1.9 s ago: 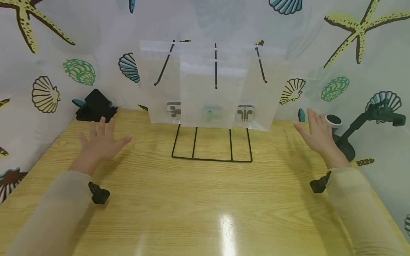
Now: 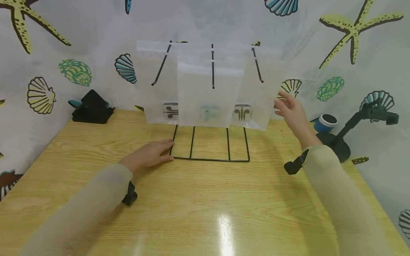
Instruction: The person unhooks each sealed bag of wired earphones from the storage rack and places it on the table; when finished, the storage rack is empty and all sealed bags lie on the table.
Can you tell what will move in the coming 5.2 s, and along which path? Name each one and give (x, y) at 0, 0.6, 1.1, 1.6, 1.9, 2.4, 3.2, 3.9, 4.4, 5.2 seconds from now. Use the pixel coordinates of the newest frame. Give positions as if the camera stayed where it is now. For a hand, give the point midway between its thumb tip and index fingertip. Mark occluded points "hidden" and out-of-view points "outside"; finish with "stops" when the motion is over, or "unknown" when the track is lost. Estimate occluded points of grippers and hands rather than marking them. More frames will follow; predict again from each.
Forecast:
white sealed bag with black earphones: (256, 90) (256, 92) (257, 94) (258, 99) (259, 103) (263, 110) (267, 120) (271, 125) (278, 129) (295, 138)
right hand: (258, 98) (255, 100) (257, 102) (257, 105) (259, 108) (264, 113) (271, 122) (277, 128) (285, 132) (297, 135)

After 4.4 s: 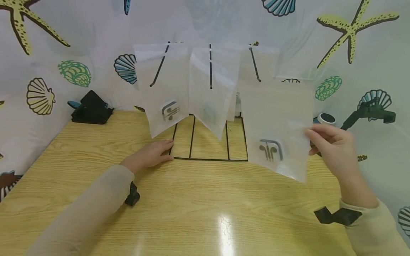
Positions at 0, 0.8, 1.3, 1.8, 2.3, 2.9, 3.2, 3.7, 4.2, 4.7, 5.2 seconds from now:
white sealed bag with black earphones: hidden hidden (298, 138) (289, 140) (281, 143) (278, 142) stops
right hand: (284, 131) (295, 134) (297, 128) (288, 129) (281, 133) (279, 138) (279, 137) (281, 137) (281, 124) (269, 106) (258, 92)

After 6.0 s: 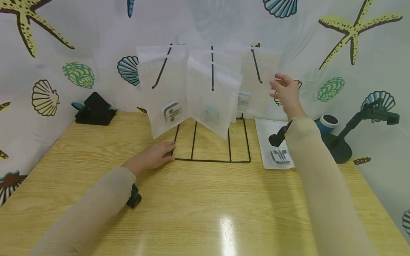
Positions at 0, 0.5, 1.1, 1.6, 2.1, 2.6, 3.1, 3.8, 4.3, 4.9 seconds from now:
white sealed bag with pale blue earphones: (256, 85) (255, 86) (255, 87) (256, 89) (257, 93) (258, 98) (260, 104) (262, 113) (263, 119) (266, 124)
right hand: (255, 82) (251, 85) (253, 85) (253, 88) (255, 91) (258, 94) (261, 99) (265, 109) (267, 113) (272, 119)

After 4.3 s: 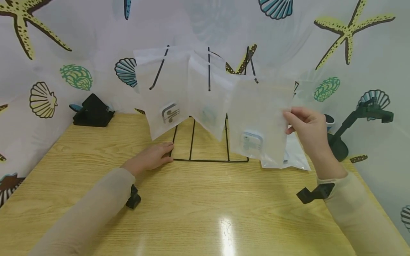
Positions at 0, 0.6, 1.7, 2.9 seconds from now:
white sealed bag with pale blue earphones: (260, 119) (264, 125) (299, 143) (343, 171)
right hand: (264, 113) (269, 119) (304, 133) (345, 158)

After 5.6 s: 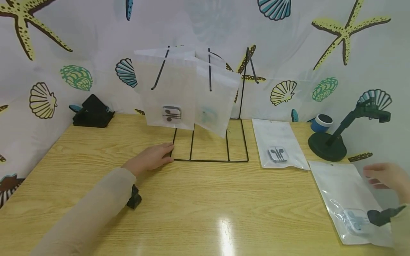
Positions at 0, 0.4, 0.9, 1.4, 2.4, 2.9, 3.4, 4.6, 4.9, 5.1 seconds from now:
white sealed bag with teal earphones: (213, 97) (213, 97) (213, 97) (213, 97) (213, 97) (213, 97) (214, 98) (214, 107) (213, 110) (213, 112)
right hand: (338, 167) (328, 148) (305, 129) (271, 117) (221, 103) (216, 100) (217, 100) (221, 107) (223, 109) (224, 111)

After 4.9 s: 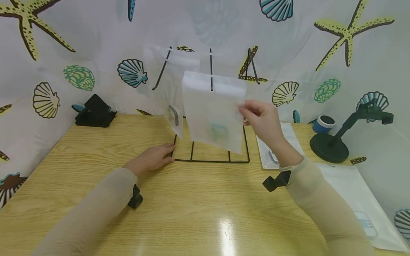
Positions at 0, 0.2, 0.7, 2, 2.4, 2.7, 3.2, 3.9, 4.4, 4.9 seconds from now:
white sealed bag with teal earphones: (214, 111) (214, 113) (216, 120) (253, 151) (270, 171) (280, 183) (295, 202) (299, 216) stops
right hand: (224, 110) (225, 112) (227, 117) (266, 143) (281, 156) (289, 164) (299, 177) (297, 192) (297, 188) (298, 188)

